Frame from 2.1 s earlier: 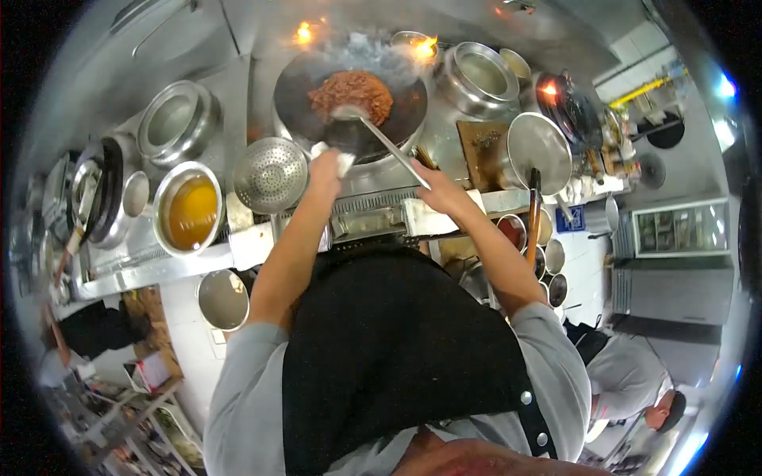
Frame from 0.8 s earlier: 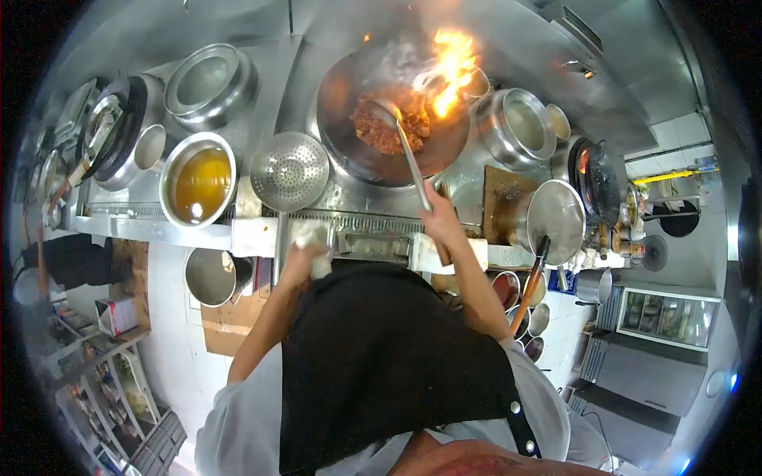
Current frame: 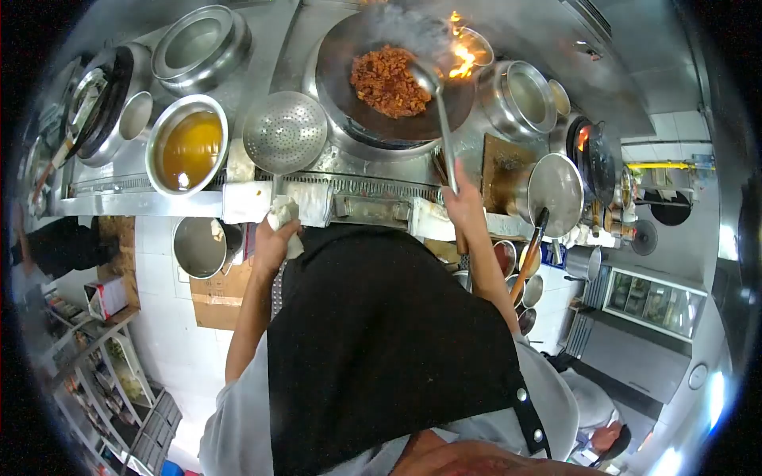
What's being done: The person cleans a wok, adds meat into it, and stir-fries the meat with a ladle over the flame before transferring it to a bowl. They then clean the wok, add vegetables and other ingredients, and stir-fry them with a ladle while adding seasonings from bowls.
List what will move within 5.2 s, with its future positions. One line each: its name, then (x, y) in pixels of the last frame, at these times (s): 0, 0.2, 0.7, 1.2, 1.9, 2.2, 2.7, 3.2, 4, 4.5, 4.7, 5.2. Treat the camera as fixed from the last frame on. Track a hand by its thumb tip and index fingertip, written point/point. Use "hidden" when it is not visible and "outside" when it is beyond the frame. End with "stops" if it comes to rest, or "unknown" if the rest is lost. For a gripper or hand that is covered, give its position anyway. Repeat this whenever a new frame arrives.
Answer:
black wok: (395, 77) (395, 77) (395, 77) (395, 77) (398, 77) (399, 77) (380, 108) (388, 98) (398, 76) stops
long metal ladle with wooden handle: (446, 145) (455, 134) (448, 137) (417, 138) (448, 125) (467, 168) (439, 166) (452, 154) (425, 133) (422, 133) (417, 136) (408, 138)
white cloth: (285, 219) (290, 217) (277, 220) (281, 226) (357, 136) (362, 133) (327, 186) (334, 176) (293, 234) (297, 215) (313, 200) (310, 201)
reddish-brown meat pieces: (391, 81) (392, 82) (387, 83) (390, 83) (401, 82) (402, 79) (396, 82) (411, 69) (396, 76) (394, 80) stops
left hand: (297, 220)/(295, 210) (301, 218)/(296, 207) (287, 222)/(283, 210) (291, 226)/(289, 219) (353, 111)/(365, 128) (369, 123)/(368, 122) (341, 167)/(341, 166) (346, 159)/(347, 152) (305, 232)/(303, 224) (307, 210)/(308, 204) (324, 203)/(321, 195) (320, 202)/(321, 200)
right hand: (446, 181)/(459, 150) (451, 177)/(465, 148) (447, 177)/(459, 147) (425, 176)/(432, 143) (454, 161)/(462, 131) (462, 210)/(475, 179) (439, 212)/(451, 173) (451, 207)/(467, 172) (428, 175)/(437, 142) (423, 169)/(432, 138) (417, 169)/(426, 139) (413, 166)/(424, 136)

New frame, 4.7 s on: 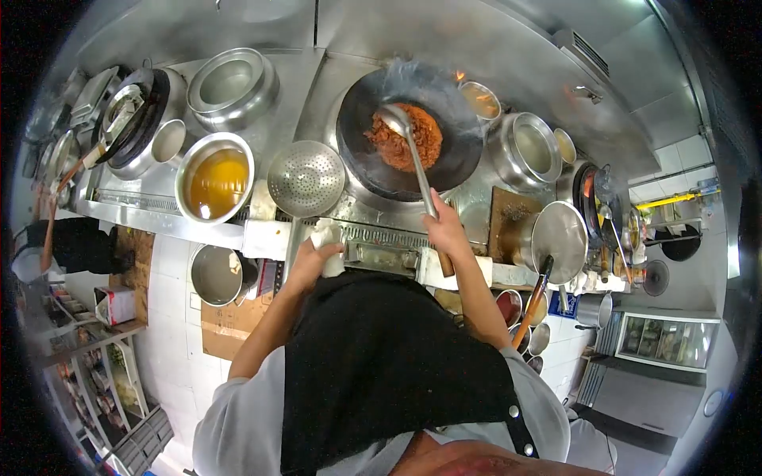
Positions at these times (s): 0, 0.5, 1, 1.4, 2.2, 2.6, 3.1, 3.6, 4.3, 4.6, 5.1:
long metal ladle with wooden handle: (424, 188) (416, 190) (442, 177) (450, 234) (447, 211) (432, 226) (448, 198) (438, 189) (427, 205) (437, 181) (441, 185)
white cloth: (327, 242) (325, 242) (359, 213) (379, 189) (363, 202) (372, 190) (371, 182) (321, 269) (305, 254) (309, 249) (306, 246)
reddish-brown meat pieces: (405, 137) (407, 138) (404, 137) (405, 139) (401, 147) (394, 154) (402, 146) (404, 140) stops
left hand: (337, 245)/(335, 238) (334, 244)/(335, 242) (357, 192)/(369, 205) (387, 177)/(387, 178) (368, 195)/(369, 195) (378, 186)/(377, 188) (375, 170)/(377, 180) (331, 268)/(331, 262) (315, 257)/(312, 243) (317, 253)/(316, 243) (316, 250)/(314, 241)
right hand: (423, 219)/(433, 191) (420, 216)/(430, 188) (442, 207)/(453, 183) (452, 265)/(463, 235) (446, 251)/(457, 220) (445, 269)/(450, 238) (446, 237)/(458, 214) (437, 225)/(444, 199) (431, 234)/(439, 207) (438, 211)/(448, 186) (442, 212)/(451, 185)

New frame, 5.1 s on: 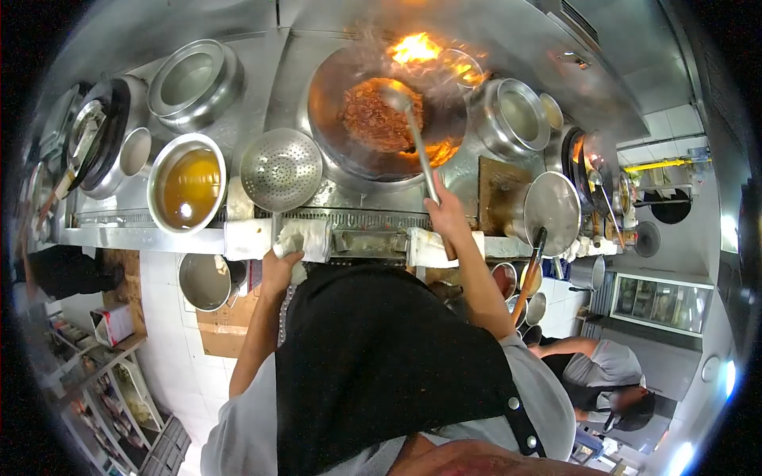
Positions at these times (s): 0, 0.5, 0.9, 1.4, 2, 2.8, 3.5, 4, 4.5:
long metal ladle with wooden handle: (426, 167) (496, 101) (503, 117) (475, 234) (554, 324) (532, 323) (533, 321) (557, 341) (503, 271)
white cloth: (289, 246) (307, 233) (325, 236) (343, 228) (468, 267) (527, 264) (451, 294) (376, 317) (350, 300)
left hand: (300, 250)/(297, 239) (321, 237)/(312, 227) (338, 237)/(331, 230) (351, 237)/(347, 225) (477, 272)/(473, 261) (526, 271)/(525, 261) (511, 275)/(514, 266) (388, 325)/(377, 313) (360, 297)/(356, 288)
right hand: (430, 195)/(437, 165) (486, 117)/(493, 110) (497, 137)/(509, 119) (466, 254)/(482, 237) (536, 345)/(550, 335) (527, 338)/(535, 328) (529, 336)/(530, 327) (551, 356)/(552, 340) (507, 285)/(505, 280)

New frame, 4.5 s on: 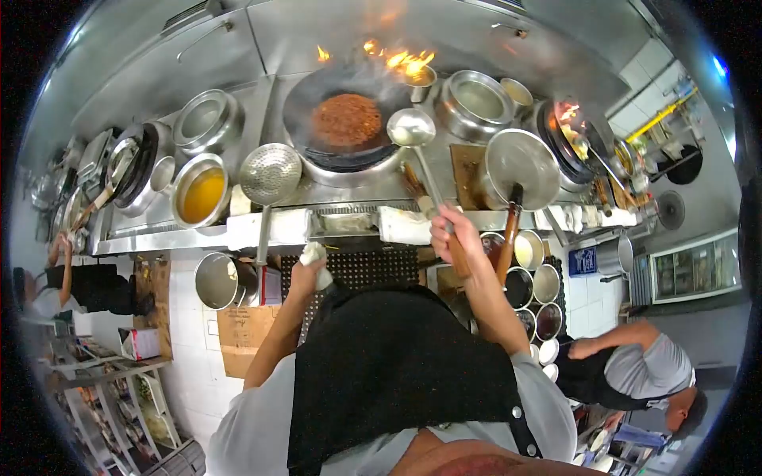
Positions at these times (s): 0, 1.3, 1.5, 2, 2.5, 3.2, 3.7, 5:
black wok: (346, 114) (345, 118) (336, 136) (335, 137) (341, 125) (343, 111) stops
long metal ladle with wooden handle: (433, 190) (372, 166) (378, 157) (373, 153) (375, 134) (358, 135) (366, 146) (358, 143)
white cloth: (316, 261) (312, 161) (301, 206) (300, 202) (309, 190) (278, 233) (255, 224) (269, 228)
reddish-brown meat pieces: (346, 120) (338, 143) (344, 123) stops
left hand: (323, 255)/(323, 252) (318, 158)/(317, 158) (309, 195)/(308, 193) (307, 190)/(308, 190) (316, 180)/(315, 178) (287, 226)/(289, 226) (266, 226)/(264, 221) (276, 225)/(274, 222)
right hand: (443, 205)/(441, 202) (381, 194)/(382, 169) (386, 188)/(389, 157) (382, 185)/(386, 154) (387, 170)/(390, 143) (367, 155)/(371, 134) (371, 175)/(379, 157) (364, 167)/(368, 144)

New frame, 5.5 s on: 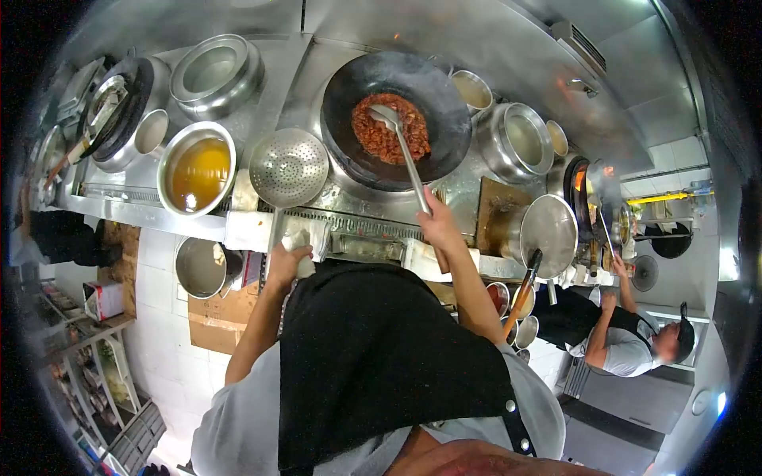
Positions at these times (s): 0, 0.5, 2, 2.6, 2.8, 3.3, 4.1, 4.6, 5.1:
black wok: (396, 120) (396, 120) (393, 134) (393, 137) (398, 121) (383, 146) (397, 117) (376, 124) (376, 124)
long metal ladle with wooden handle: (416, 181) (433, 191) (433, 203) (436, 187) (424, 223) (432, 205) (443, 184) (255, 189) (232, 195)
white cloth: (299, 249) (299, 243) (343, 199) (342, 215) (358, 173) (337, 229) (353, 180) (256, 280) (230, 307)
reddish-brown meat pieces: (391, 129) (389, 128) (402, 133) (401, 117) (395, 125) stops
left hand: (309, 247)/(307, 238) (310, 234)/(312, 228) (350, 192)/(351, 191) (355, 202)/(356, 199) (366, 170)/(364, 172) (346, 216)/(346, 215) (357, 167)/(358, 176) (265, 282)/(263, 271) (237, 304)/(234, 296)
right hand: (420, 211)/(427, 182) (435, 216)/(447, 188) (436, 244)/(447, 214) (439, 230)/(451, 200) (429, 271)/(439, 242) (447, 253)/(451, 222) (434, 230)/(447, 207) (277, 215)/(269, 186) (246, 214)/(239, 205)

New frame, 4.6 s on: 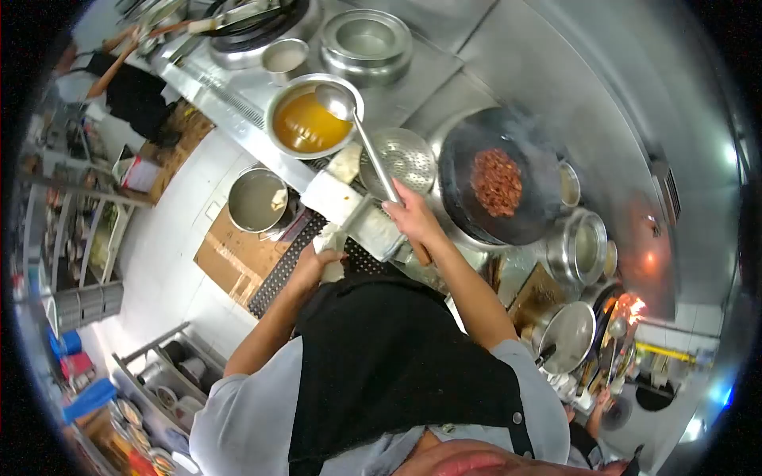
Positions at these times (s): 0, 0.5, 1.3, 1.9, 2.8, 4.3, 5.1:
black wok: (500, 176) (500, 176) (513, 182) (522, 204) (496, 195) (499, 224) (365, 429)
long metal ladle with wooden handle: (380, 169) (353, 160) (497, 249) (505, 292) (508, 267) (482, 294) (299, 447)
white cloth: (330, 246) (288, 256) (461, 208) (466, 224) (414, 244) (406, 244) (312, 367)
reddish-brown meat pieces: (497, 182) (497, 182) (499, 181) (482, 201) (510, 174) (497, 200) (381, 406)
left hand: (339, 253)/(340, 242) (299, 257)/(297, 248) (470, 193)/(468, 209) (475, 220)/(474, 221) (435, 236)/(434, 232) (423, 240)/(424, 236) (314, 376)/(315, 375)
right hand: (387, 203)/(391, 174) (357, 185)/(352, 173) (485, 278)/(506, 258) (499, 330)/(512, 300) (490, 308)/(513, 283) (461, 306)/(478, 293) (275, 451)/(288, 446)

